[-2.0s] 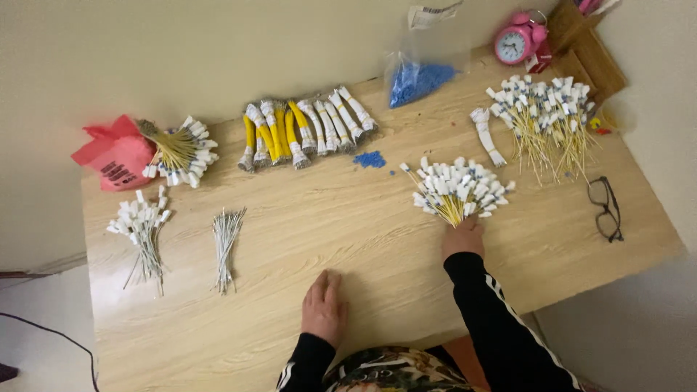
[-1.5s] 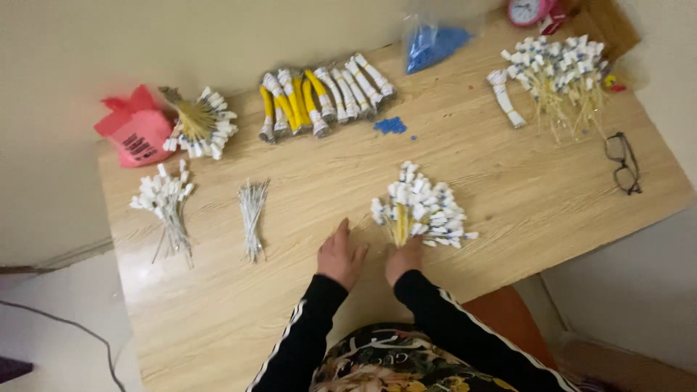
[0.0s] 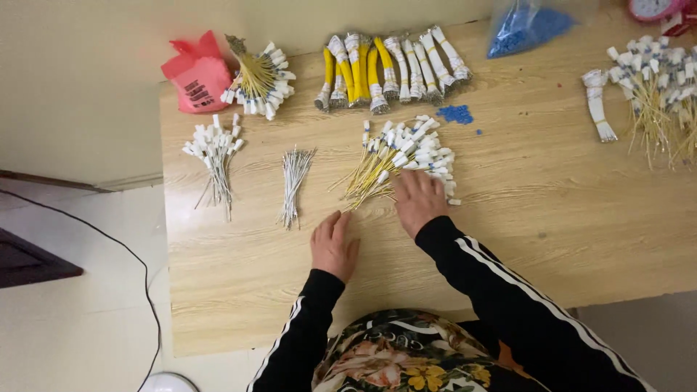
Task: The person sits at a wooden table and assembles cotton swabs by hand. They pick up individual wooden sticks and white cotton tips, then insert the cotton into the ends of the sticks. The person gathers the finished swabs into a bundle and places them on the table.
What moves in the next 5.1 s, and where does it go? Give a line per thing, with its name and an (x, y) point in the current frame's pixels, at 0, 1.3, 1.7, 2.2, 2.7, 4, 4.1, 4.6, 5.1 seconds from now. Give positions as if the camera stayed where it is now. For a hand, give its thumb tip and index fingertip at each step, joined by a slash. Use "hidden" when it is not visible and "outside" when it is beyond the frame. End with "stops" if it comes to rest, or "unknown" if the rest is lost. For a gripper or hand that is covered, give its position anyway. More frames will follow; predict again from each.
large bunch of yellow white-tipped sticks: (401, 160) (407, 165) (411, 169) (404, 171) stops
gathered bundle of yellow white-tipped sticks: hidden hidden hidden hidden (462, 231) (359, 241) (350, 237) (368, 260) (314, 242)
left hand: (358, 244)/(348, 213) (395, 195)/(392, 182) (384, 192)/(385, 182) (389, 233)/(386, 231) (351, 221)/(352, 214) (327, 215)/(344, 215) (318, 214)/(339, 216) (380, 256)/(369, 251) (294, 219)/(302, 216)
right hand: (397, 203)/(395, 181) (426, 219)/(420, 203) (439, 239)/(432, 225) (424, 238)/(430, 234) (452, 229)/(458, 238) (377, 226)/(366, 232) (393, 223)/(376, 231) (365, 282)/(356, 246) (343, 185)/(343, 178)

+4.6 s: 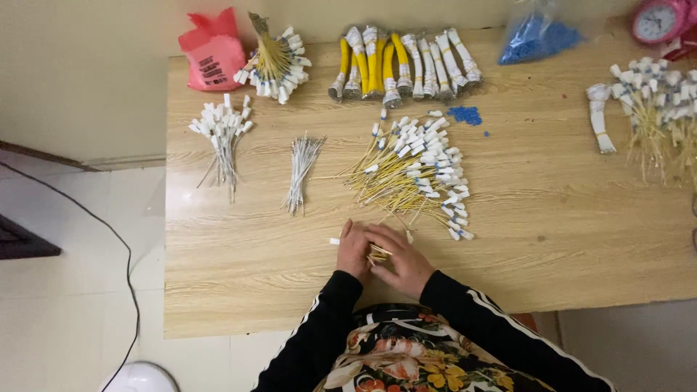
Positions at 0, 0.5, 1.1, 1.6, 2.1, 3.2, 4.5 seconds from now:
gathered bundle of yellow white-tipped sticks: (372, 250) (321, 229) (341, 205) (339, 201) (350, 200) (347, 202) (320, 247)
left hand: (382, 248)/(371, 242) (302, 205)/(311, 202) (332, 180)/(345, 165) (315, 181)/(324, 175) (336, 181)/(344, 176) (333, 185)/(350, 186) (297, 225)/(318, 230)
right hand: (371, 270)/(364, 234) (351, 175)/(351, 169) (361, 188)/(363, 188) (404, 176)/(395, 173) (391, 182)/(378, 168) (362, 215)/(362, 195) (420, 198)/(418, 192)

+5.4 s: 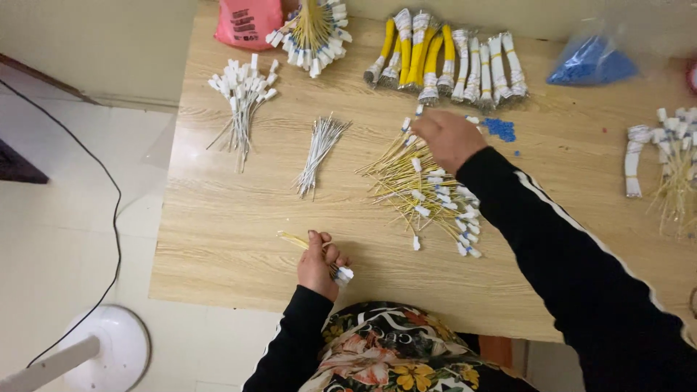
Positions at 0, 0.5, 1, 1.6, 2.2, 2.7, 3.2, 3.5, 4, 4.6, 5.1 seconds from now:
gathered bundle of yellow white-tipped sticks: (321, 257) (334, 260) (335, 262) (325, 271) (333, 268) (318, 275) (333, 268) (338, 271) (332, 274) (347, 256) (363, 246)
a few yellow white-tipped sticks: hidden hidden hidden hidden hidden hidden (416, 229) (405, 238) (396, 239) (388, 244) hidden
left hand: (311, 232)/(329, 240) (325, 233)/(343, 242) (325, 234)/(342, 244) (315, 242)/(334, 251) (325, 239)/(343, 249) (304, 247)/(324, 254) (326, 241)/(343, 250) (333, 243)/(349, 254) (326, 245)/(343, 255) (375, 253)/(369, 245) (368, 231)/(384, 238)
right hand: (411, 148)/(413, 147) (401, 209)/(409, 184) (404, 181)/(408, 179) (414, 171)/(420, 169) (398, 191)/(401, 194) (388, 179)/(391, 181) (400, 236)/(417, 226) (392, 241)/(390, 252) (387, 240)/(384, 233) (374, 243)/(382, 267) (377, 260)/(384, 257)

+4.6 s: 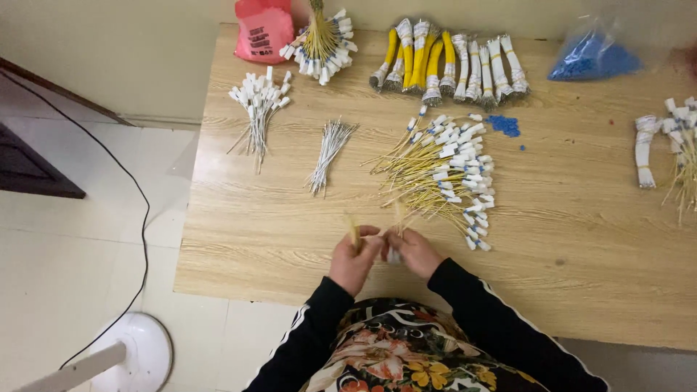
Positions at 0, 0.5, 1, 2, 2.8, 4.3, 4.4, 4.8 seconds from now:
gathered bundle of yellow white-tipped sticks: (357, 245) (372, 237) (346, 238) (416, 235) (408, 204) (395, 211) (401, 217) (387, 230)
handful of yellow white-tipped sticks: hidden hidden hidden (453, 219) (455, 267) (508, 264) (563, 216) (529, 194)
left hand: (383, 241)/(378, 235) (377, 223)/(393, 229) (337, 217)/(348, 224) (437, 225)/(431, 238) (425, 189)/(419, 198) (415, 212)/(407, 211) (418, 222)/(410, 223) (398, 235)/(383, 239)
right hand: (383, 233)/(392, 257) (387, 251)/(393, 248) (425, 225)/(426, 221) (445, 246)/(453, 230) (447, 271)/(445, 273) (503, 240)/(498, 254) (569, 204)/(556, 206) (533, 187)/(524, 187)

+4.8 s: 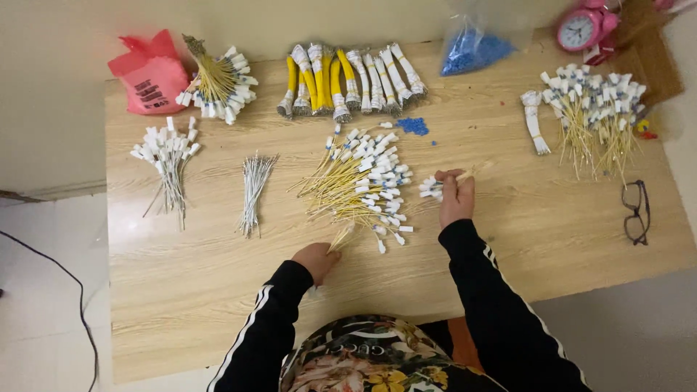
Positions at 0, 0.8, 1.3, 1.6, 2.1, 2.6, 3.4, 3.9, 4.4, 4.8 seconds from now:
gathered bundle of yellow white-tipped sticks: (330, 250) (325, 258) (338, 252) (340, 258) (305, 245) (306, 246) (307, 243) (301, 244) (268, 261) (279, 274)
handful of yellow white-tipped sticks: (448, 184) (434, 190) (348, 257) hidden hidden hidden hidden hidden hidden hidden
left hand: (341, 253)/(330, 260) (338, 250)/(340, 261) (359, 241)/(353, 238) (356, 242)/(353, 251) (286, 222)/(298, 223) (288, 227)/(301, 227) (286, 229)/(296, 225) (277, 230)/(288, 222) (247, 247)/(260, 245) (259, 255)/(271, 255)
right hand: (450, 177)/(442, 178) (438, 161)/(431, 166) (349, 202)/(324, 259) (351, 218)/(314, 259) (346, 280)/(343, 220) (330, 252)/(328, 224) (332, 240)/(334, 214) (341, 234)/(345, 208) (356, 239)/(367, 223) (360, 227)/(362, 205)

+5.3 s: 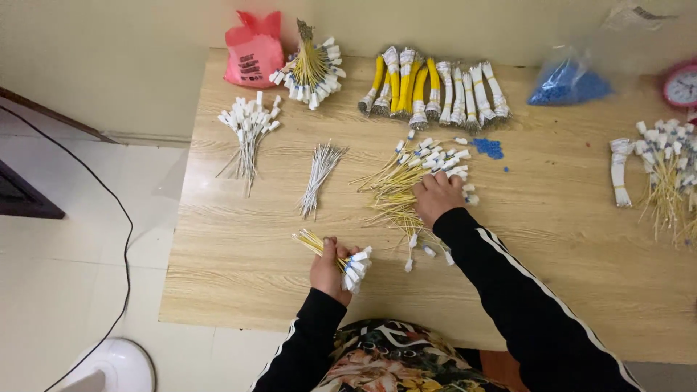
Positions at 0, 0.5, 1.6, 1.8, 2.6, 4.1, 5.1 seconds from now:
gathered bundle of yellow white-tipped sticks: (338, 259) (343, 259) (363, 260) (391, 263) (401, 251) (376, 215) (400, 219)
handful of yellow white-tipped sticks: hidden (426, 184) (559, 186) (528, 198) (540, 187) (516, 201) hidden
left hand: (327, 237)/(336, 237) (334, 237)/(341, 243) (360, 239)/(365, 242) (395, 239)/(404, 238) (401, 228)/(410, 222) (386, 209)/(393, 213) (415, 218)/(429, 215)
right hand: (415, 203)/(420, 194) (420, 203)/(435, 193) (565, 172)/(556, 172) (536, 180)/(533, 183) (538, 182)/(524, 181) (532, 163)/(516, 169) (393, 209)/(388, 200)

